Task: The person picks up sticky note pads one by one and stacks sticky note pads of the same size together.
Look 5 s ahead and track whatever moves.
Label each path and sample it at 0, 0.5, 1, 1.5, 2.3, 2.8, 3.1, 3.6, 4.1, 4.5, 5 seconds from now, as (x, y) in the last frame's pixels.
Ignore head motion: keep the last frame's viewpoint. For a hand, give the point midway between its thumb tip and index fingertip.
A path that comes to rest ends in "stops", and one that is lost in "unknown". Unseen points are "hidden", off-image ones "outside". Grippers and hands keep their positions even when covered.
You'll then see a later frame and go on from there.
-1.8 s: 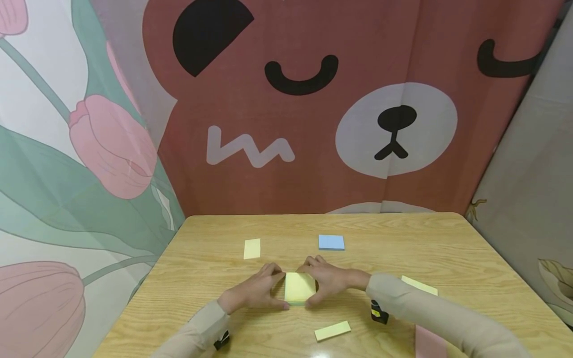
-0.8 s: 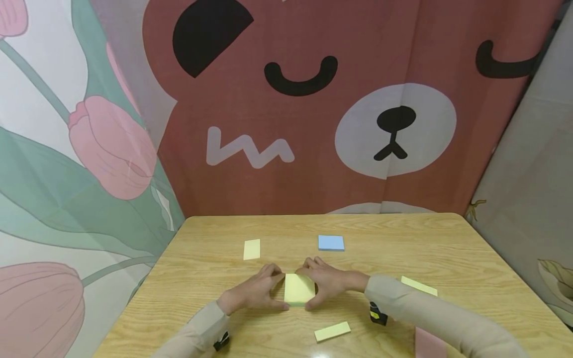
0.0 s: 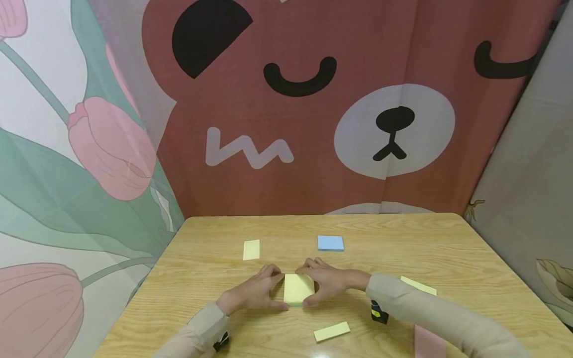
left hand: (288, 292) (289, 292) (288, 292) (289, 291) (288, 286) (288, 277) (286, 274) (279, 270) (275, 266) (270, 263) (259, 256)
right hand: (302, 289) (301, 285) (306, 280) (315, 276) (334, 284) (350, 291) (360, 297) (375, 308) (386, 317) (394, 323) (399, 330)

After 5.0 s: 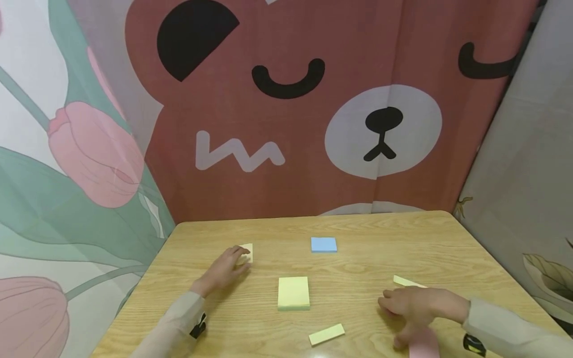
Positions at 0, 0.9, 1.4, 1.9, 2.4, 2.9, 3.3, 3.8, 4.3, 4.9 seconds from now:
right hand: (392, 329) (399, 341) (401, 341) (400, 341) (400, 342) (400, 343) (398, 342) (401, 342) (404, 335) (401, 335)

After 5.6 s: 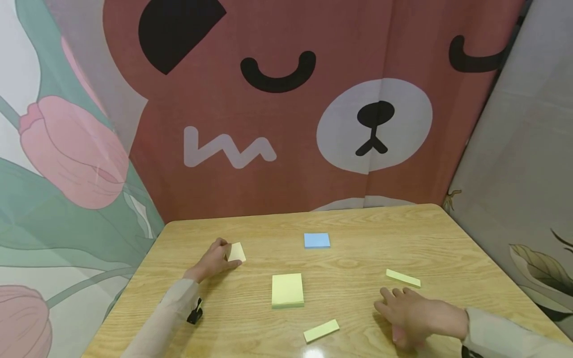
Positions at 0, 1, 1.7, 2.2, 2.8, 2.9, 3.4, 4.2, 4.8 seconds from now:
pink sticky note pad: (401, 335) (387, 325) (376, 317) (370, 310) (361, 306) (360, 306) (352, 303) (336, 297) (329, 294)
right hand: (393, 328) (382, 322) (375, 318) (369, 311) (360, 306) (358, 306) (350, 307) (333, 301) (326, 297)

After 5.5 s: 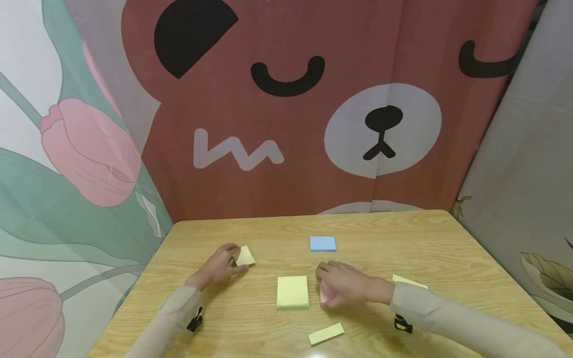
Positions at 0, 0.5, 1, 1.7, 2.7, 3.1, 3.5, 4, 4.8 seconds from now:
small rectangular yellow sticky note pad: (245, 257) (246, 255) (248, 254) (249, 253) (252, 251) (254, 252) (256, 253) (260, 253) (264, 254)
left hand: (246, 258) (247, 257) (247, 256) (250, 254) (252, 253) (254, 253) (257, 254) (260, 254) unknown
right hand: (323, 295) (322, 298) (322, 298) (331, 294) (338, 293) stops

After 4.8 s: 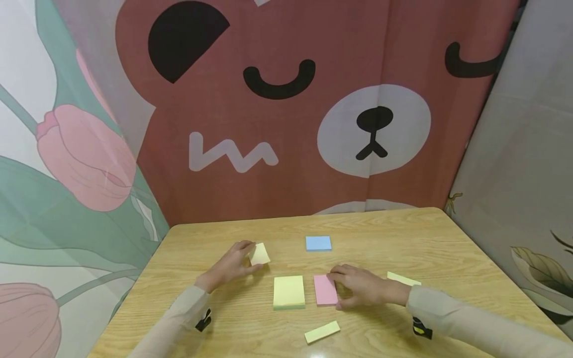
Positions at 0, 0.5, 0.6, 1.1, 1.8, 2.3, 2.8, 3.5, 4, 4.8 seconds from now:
small rectangular yellow sticky note pad: (260, 254) (263, 255) (263, 255) (267, 256) (271, 258) (274, 259) (281, 259) (287, 261) (293, 264) (307, 270)

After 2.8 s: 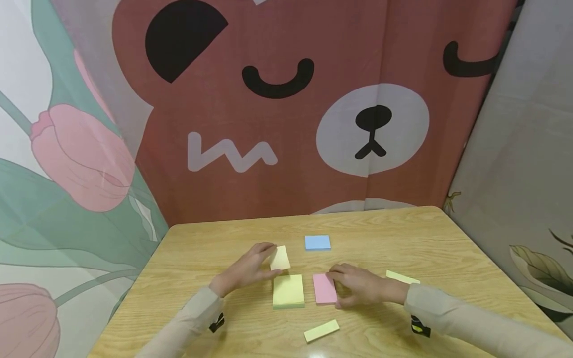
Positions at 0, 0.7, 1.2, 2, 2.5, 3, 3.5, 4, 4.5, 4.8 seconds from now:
small rectangular yellow sticky note pad: (280, 259) (286, 261) (292, 264) (307, 269) (316, 273) (319, 277) (322, 281) (324, 284) stops
left hand: (280, 260) (287, 261) (294, 265) unknown

